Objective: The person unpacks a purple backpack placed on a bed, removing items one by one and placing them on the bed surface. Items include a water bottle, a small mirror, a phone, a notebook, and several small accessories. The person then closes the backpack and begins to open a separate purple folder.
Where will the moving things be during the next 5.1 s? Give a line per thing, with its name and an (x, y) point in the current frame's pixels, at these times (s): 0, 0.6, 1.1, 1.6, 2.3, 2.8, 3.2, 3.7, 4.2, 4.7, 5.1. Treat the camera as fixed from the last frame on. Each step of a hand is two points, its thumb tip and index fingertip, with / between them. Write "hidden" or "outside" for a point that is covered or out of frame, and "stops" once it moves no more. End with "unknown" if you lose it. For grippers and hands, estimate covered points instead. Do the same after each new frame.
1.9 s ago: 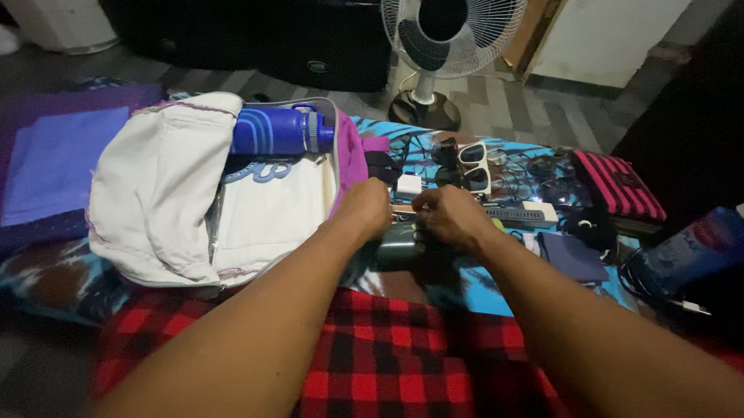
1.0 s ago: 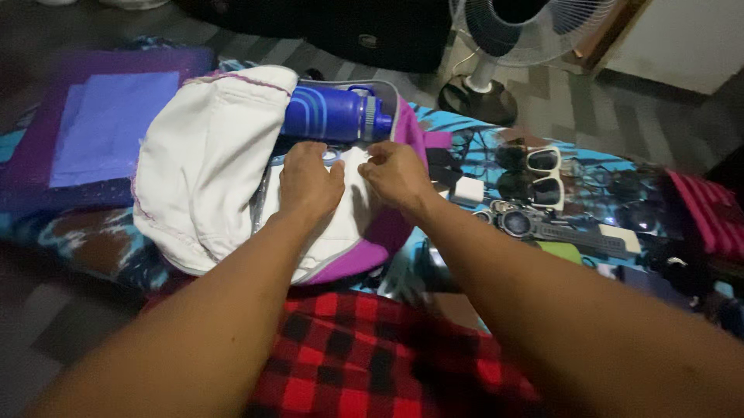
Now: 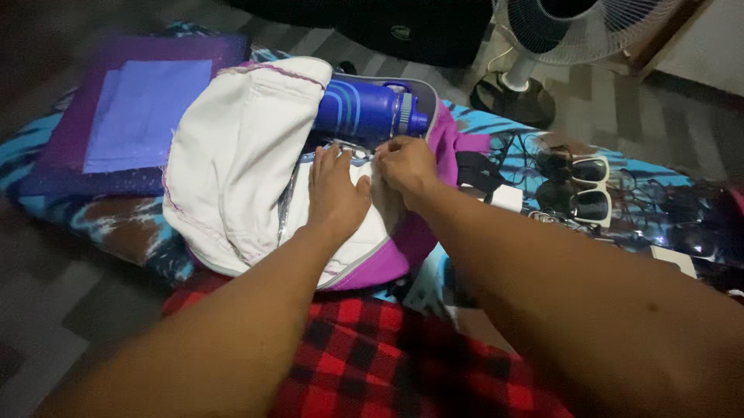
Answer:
thin dark pen: (348, 146) (372, 174) (476, 191) (555, 234) (544, 253) hidden hidden hidden hidden hidden hidden
blue hand mirror: (349, 157) (349, 157) (349, 157) (349, 157) (349, 157) (349, 157) (349, 157) (348, 156) (351, 165) (366, 177) (395, 172)
left hand: (366, 181)/(347, 153) (367, 172)/(362, 171) (468, 185)/(469, 182) (506, 233)/(514, 225) (532, 219)/(529, 211) (383, 184)/(373, 164) (357, 176)/(359, 148) (337, 170)/(346, 154) (344, 176)/(352, 162) (384, 198)/(374, 192) (366, 182)/(369, 176)
right hand: (380, 155)/(377, 156) (419, 199)/(415, 207) (482, 245)/(471, 254) (570, 245)/(565, 241) (566, 228)/(561, 224) (464, 184)/(458, 175) (399, 170)/(399, 169) (390, 173)/(387, 182) (386, 168)/(386, 183) (407, 175)/(401, 175) (443, 197)/(435, 195)

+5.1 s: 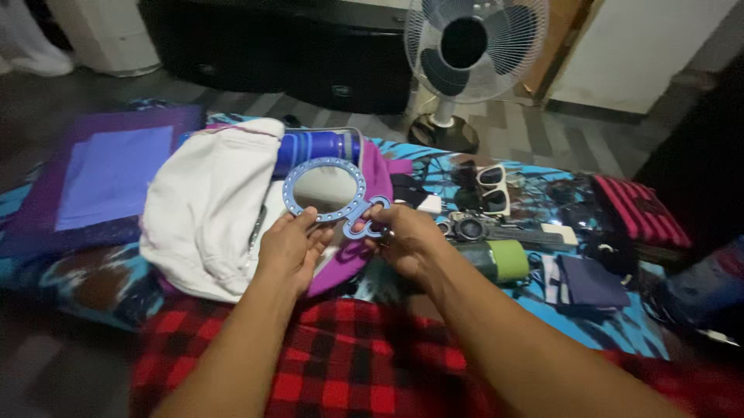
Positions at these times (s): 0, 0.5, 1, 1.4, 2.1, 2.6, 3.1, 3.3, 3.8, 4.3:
blue hand mirror: (331, 196) (422, 188) (544, 190) (607, 197) (640, 214) stops
left hand: (312, 210)/(315, 206) (398, 194)/(403, 193) (538, 212)/(536, 210) (606, 214)/(604, 211) (645, 223)/(612, 222) (662, 217)/(636, 229) (596, 156)/(585, 188) (494, 157)/(490, 173) (322, 167)/(302, 170) (254, 206)/(238, 186)
right hand: (376, 212)/(370, 212) (468, 218)/(460, 218) (590, 229)/(578, 224) (647, 234)/(640, 233) (659, 242)/(652, 236) (676, 241)/(666, 236) (672, 236)/(643, 236) (630, 221)/(600, 224) (445, 182)/(435, 186) (316, 209)/(320, 211)

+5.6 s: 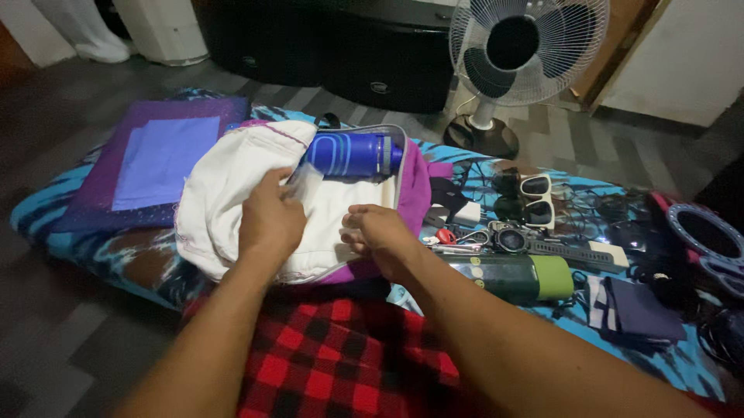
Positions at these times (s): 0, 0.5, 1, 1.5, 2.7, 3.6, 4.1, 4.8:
clear plastic packet: (302, 183) (345, 192) (449, 207) (491, 223) (681, 222) (709, 232) stops
left hand: (291, 200)/(287, 170) (327, 188)/(329, 170) (421, 206)/(407, 193) (468, 218)/(458, 198) (688, 229)/(683, 225) (741, 229)/(712, 217) (500, 207)/(488, 196) (322, 200)/(289, 171)
right hand: (349, 218)/(348, 211) (376, 197)/(368, 198) (480, 217)/(469, 205) (538, 222)/(534, 214) (737, 251)/(739, 250) outside (557, 238)/(548, 233) (405, 186)/(401, 182)

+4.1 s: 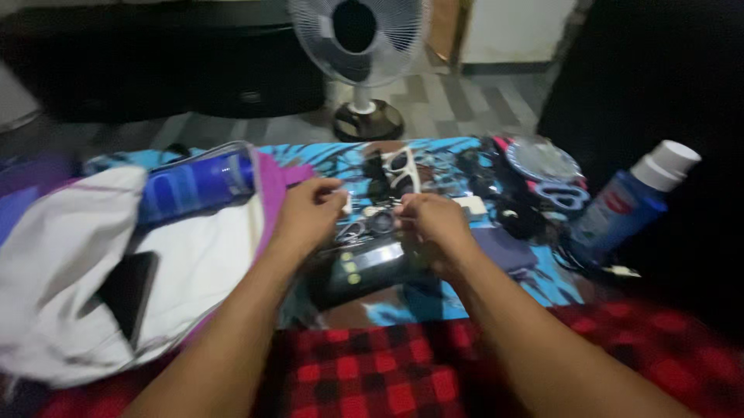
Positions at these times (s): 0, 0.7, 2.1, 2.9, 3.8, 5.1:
blue water bottle: (192, 186) (192, 186) (168, 146) (188, 211) (228, 166) (506, 199)
left hand: (345, 193)/(337, 185) (166, 240)/(121, 220) (162, 124)/(113, 99) (155, 142)/(148, 143) (194, 172)/(193, 165) (537, 264)/(491, 192)
right hand: (403, 206)/(397, 203) (257, 197)/(257, 194) (178, 156)/(217, 94) (174, 268)/(211, 192) (194, 206)/(236, 150) (492, 172)/(508, 184)

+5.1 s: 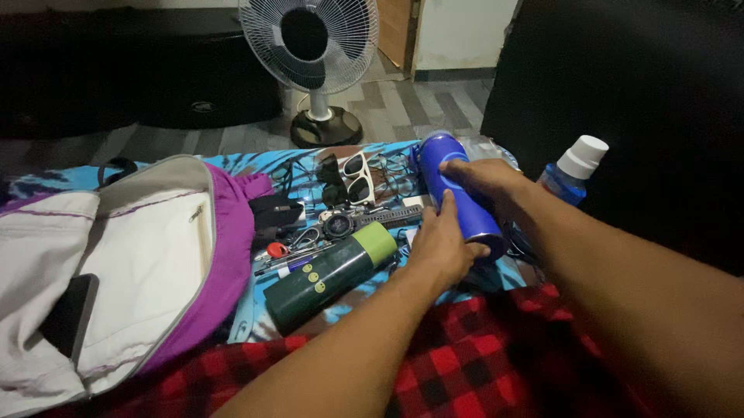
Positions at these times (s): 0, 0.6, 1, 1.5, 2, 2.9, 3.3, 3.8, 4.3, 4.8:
blue water bottle: (458, 195) (453, 202) (448, 209) (437, 199) stops
black smartphone: (71, 315) (71, 315) (71, 315) (71, 315) (62, 293) (59, 283) (118, 258) (235, 219) (292, 211) (231, 230)
left hand: (488, 255)/(442, 189) (478, 257)/(432, 200) (470, 256)/(418, 195) (274, 226)/(246, 200) (110, 297)/(72, 285) (133, 263)/(45, 241) (139, 222)/(146, 221) (215, 252)/(196, 234) (211, 293)/(209, 275) (97, 294)/(67, 278)
right hand: (443, 170)/(460, 180) (437, 178)/(467, 174) (433, 170)/(466, 158) (297, 165)/(318, 143) (142, 267)/(153, 233) (112, 302)/(118, 266) (195, 243)/(187, 236) (293, 210)/(284, 205) (332, 203)/(333, 203) (262, 192)/(269, 172)

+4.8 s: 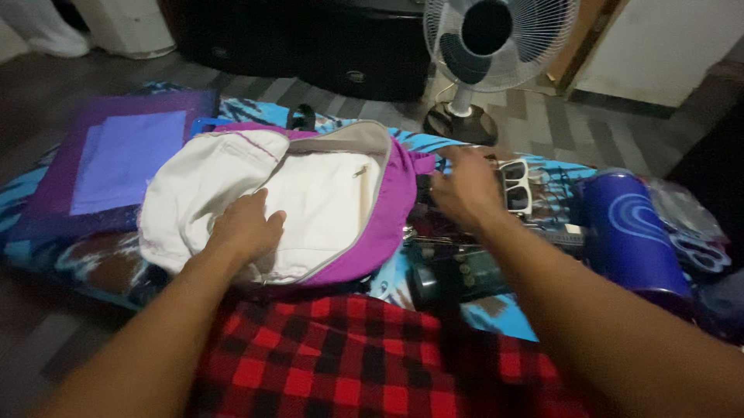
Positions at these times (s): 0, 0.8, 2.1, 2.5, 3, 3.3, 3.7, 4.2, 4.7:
purple backpack with white lining: (279, 206) (286, 182) (297, 220) (307, 218) (324, 210) (323, 213) (330, 204) stops
left hand: (280, 216)/(261, 195) (201, 204)/(166, 138) (280, 153)/(267, 146) (387, 186)/(397, 183) (292, 257)/(292, 245) (297, 276)/(298, 267) (324, 248)/(325, 249) (318, 250)/(320, 250) (314, 261)/(313, 252)
right hand: (438, 175)/(447, 157) (438, 139)/(441, 138) (404, 166)/(414, 143) (315, 254)/(332, 268) (370, 195)/(365, 207) (367, 211)/(377, 223) (309, 275)/(335, 275) (331, 267)/(352, 259) (332, 251)/(342, 254)

